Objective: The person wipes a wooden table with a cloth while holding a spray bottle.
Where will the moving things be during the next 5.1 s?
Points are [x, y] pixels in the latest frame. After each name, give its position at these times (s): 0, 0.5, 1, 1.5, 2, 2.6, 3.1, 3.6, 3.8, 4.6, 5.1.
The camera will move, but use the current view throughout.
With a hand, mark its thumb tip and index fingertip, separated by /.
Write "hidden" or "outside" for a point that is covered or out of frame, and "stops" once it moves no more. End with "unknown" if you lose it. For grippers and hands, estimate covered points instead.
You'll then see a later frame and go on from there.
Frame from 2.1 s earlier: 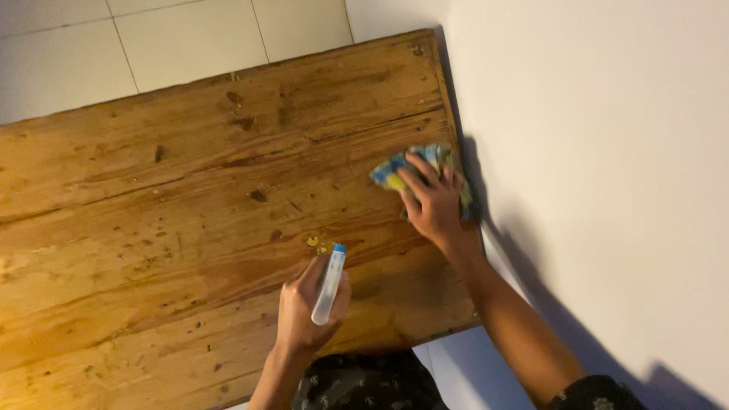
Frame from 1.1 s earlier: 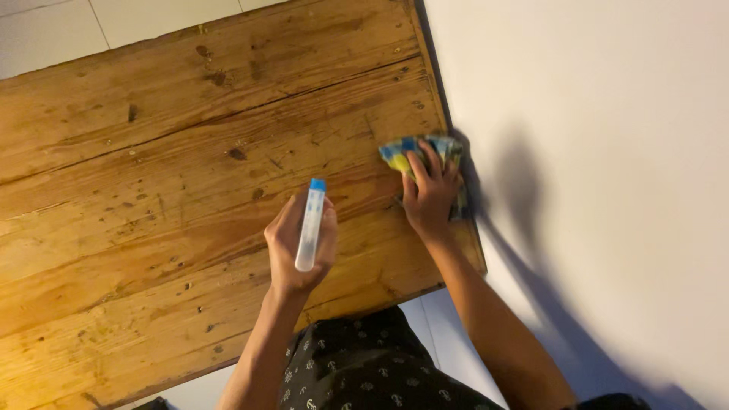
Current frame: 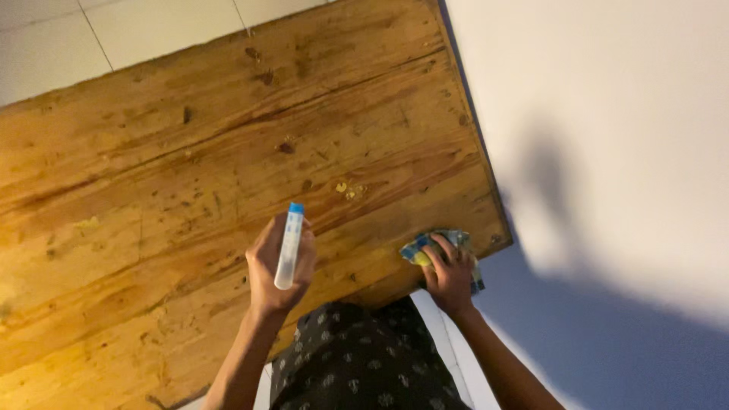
blue and yellow checkered cloth: [444, 255] [456, 84] [415, 136] [314, 132] [234, 110] [128, 194] outside outside outside [140, 407] [120, 312]
clear spray bottle with blue nozzle: [289, 246] [375, 194] [357, 178] [259, 228] [79, 321] outside outside outside outside outside outside
left hand: [303, 233]/[302, 223] [387, 176]/[381, 165] [369, 163]/[359, 145] [271, 212]/[260, 190] [85, 304]/[81, 283] outside outside outside outside outside outside
right hand: [425, 266]/[426, 250] [430, 86]/[435, 65] [395, 155]/[392, 137] [291, 152]/[282, 132] [206, 113]/[201, 92] [116, 207]/[100, 191] outside outside outside outside [142, 331]/[109, 330]

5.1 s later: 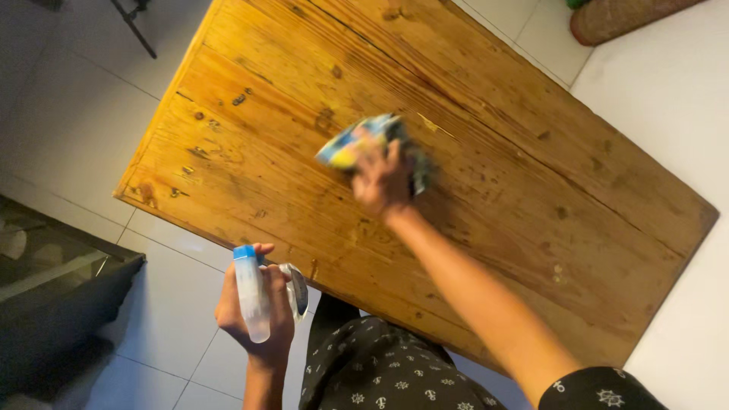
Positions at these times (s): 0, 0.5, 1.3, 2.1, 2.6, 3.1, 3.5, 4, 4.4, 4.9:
blue and yellow checkered cloth: [376, 153] [509, 143] [574, 176] [516, 288] [660, 379] [594, 359] outside [654, 304] [687, 189] [612, 169]
clear spray bottle with blue nozzle: [260, 294] [309, 303] [427, 315] [526, 343] [573, 366] [630, 373] [635, 377] [688, 348] [637, 308] [579, 271]
left hand: [268, 266]/[259, 250] [321, 278]/[316, 266] [437, 296]/[431, 277] [535, 324]/[532, 308] [580, 349]/[581, 333] [632, 364]/[642, 346] [641, 367]/[645, 349] [689, 340]/[699, 319] [639, 299]/[649, 277] [588, 259]/[591, 237]
right hand: [362, 177]/[353, 152] [487, 135]/[497, 118] [549, 178]/[559, 161] [494, 300]/[492, 286] [642, 363]/[658, 357] [568, 363]/[585, 349] [711, 298]/[727, 291] [628, 302]/[644, 287] [665, 174]/[683, 164] [582, 178]/[591, 158]

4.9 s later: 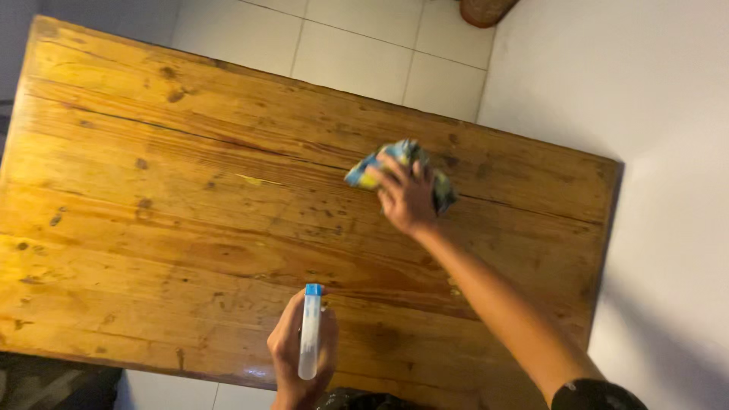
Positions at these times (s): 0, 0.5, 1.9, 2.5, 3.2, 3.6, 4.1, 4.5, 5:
blue and yellow checkered cloth: [401, 174] [272, 233] [58, 229] [140, 355] [360, 298] [391, 335] [403, 347] [499, 386] [563, 338]
clear spray bottle with blue nozzle: [310, 331] [155, 319] outside outside [182, 389] [190, 332] [263, 326] [351, 338] [458, 354]
left hand: [326, 311]/[319, 288] [175, 290]/[164, 268] outside outside [200, 365]/[194, 349] [210, 312]/[213, 295] [282, 313]/[286, 295] [366, 326]/[371, 311] [471, 342]/[469, 324]
right hand: [382, 192]/[373, 173] [274, 259]/[235, 249] [55, 254]/[14, 237] [142, 392]/[102, 394] [337, 299]/[339, 281] [365, 341]/[367, 319] [377, 343]/[385, 325] [476, 381]/[487, 365] [538, 337]/[549, 323]

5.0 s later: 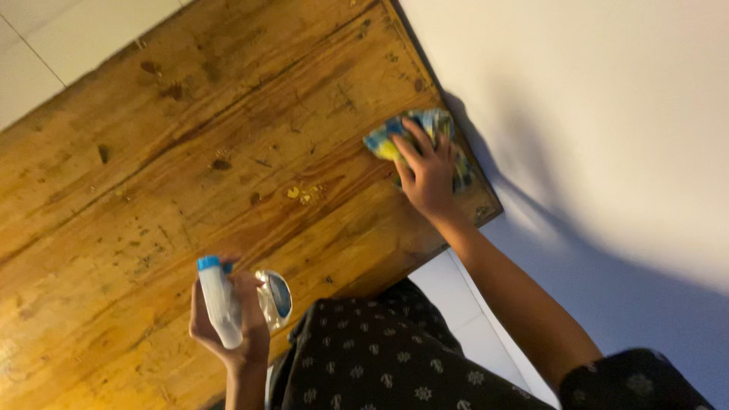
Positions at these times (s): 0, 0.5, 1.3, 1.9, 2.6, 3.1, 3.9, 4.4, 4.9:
blue and yellow checkered cloth: [421, 143] [410, 120] [351, 24] [324, 143] [287, 200] [88, 127] outside outside [88, 386]
clear spray bottle with blue nozzle: [230, 302] [254, 268] [241, 270] [230, 258] [157, 295] [72, 377] outside outside outside
left hand: [243, 275]/[231, 258] [267, 247]/[256, 231] [252, 242]/[230, 223] [239, 230]/[216, 214] [165, 274]/[145, 256] [75, 350]/[59, 337] outside outside outside
right hand: [399, 163]/[394, 141] [388, 136]/[383, 116] [324, 42]/[314, 18] [313, 177]/[287, 162] [300, 234]/[259, 239] [89, 160]/[57, 148] outside outside [134, 389]/outside

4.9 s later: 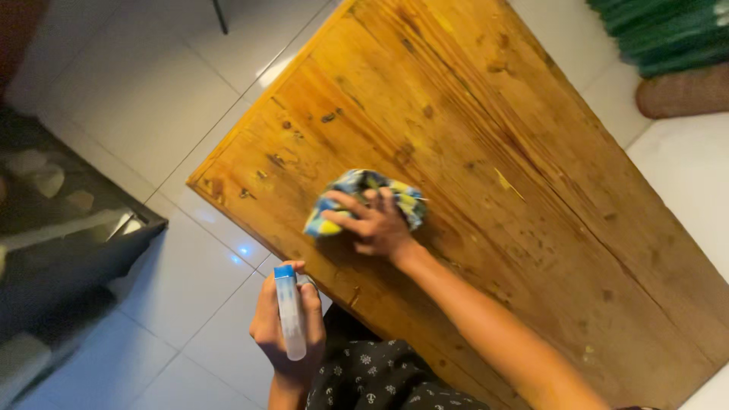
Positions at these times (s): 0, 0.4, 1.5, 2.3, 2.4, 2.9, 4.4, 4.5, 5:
blue and yellow checkered cloth: [366, 203] [456, 227] [458, 283] [539, 390] outside outside [608, 373] [588, 383] [614, 310]
clear spray bottle with blue nozzle: [292, 312] [374, 291] [382, 298] [433, 285] [483, 296] [610, 392] outside outside [569, 358]
left hand: [303, 285]/[296, 267] [391, 275]/[389, 260] [397, 272]/[386, 261] [452, 266]/[447, 250] [497, 288]/[498, 272] [618, 390]/[620, 376] outside outside [582, 351]/[595, 331]
right hand: [360, 244]/[332, 216] [430, 242]/[429, 213] [435, 289]/[425, 273] [513, 382]/[524, 366] [565, 404]/[584, 399] [511, 405]/[534, 395] [572, 380]/[589, 363] [560, 390]/[570, 371] [594, 290]/[613, 280]

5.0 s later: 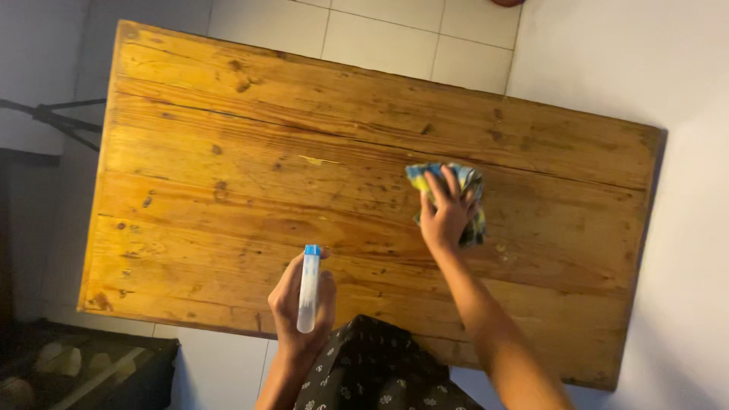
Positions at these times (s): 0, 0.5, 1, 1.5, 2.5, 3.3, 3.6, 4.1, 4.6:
blue and yellow checkered cloth: [449, 198] [364, 193] [170, 161] [338, 112] [592, 263] [588, 286] [589, 334] [542, 256] [622, 257]
clear spray bottle with blue nozzle: [309, 288] [156, 272] [125, 312] [221, 253] [555, 206] [500, 288] [524, 305] [519, 332] [472, 326]
left hand: [323, 274]/[319, 253] [172, 254]/[163, 237] [149, 285]/[143, 273] [242, 229]/[235, 210] [568, 200]/[574, 176] [513, 293]/[520, 264] [534, 308]/[545, 282] [529, 329]/[537, 306] [484, 324]/[487, 299]
right hand: [423, 194]/[428, 176] [343, 200]/[333, 180] [160, 189]/[126, 173] [313, 123]/[306, 98] [564, 259]/[576, 242] [566, 280]/[577, 266] [565, 324]/[575, 309] [515, 260]/[519, 243] [598, 236]/[615, 227]

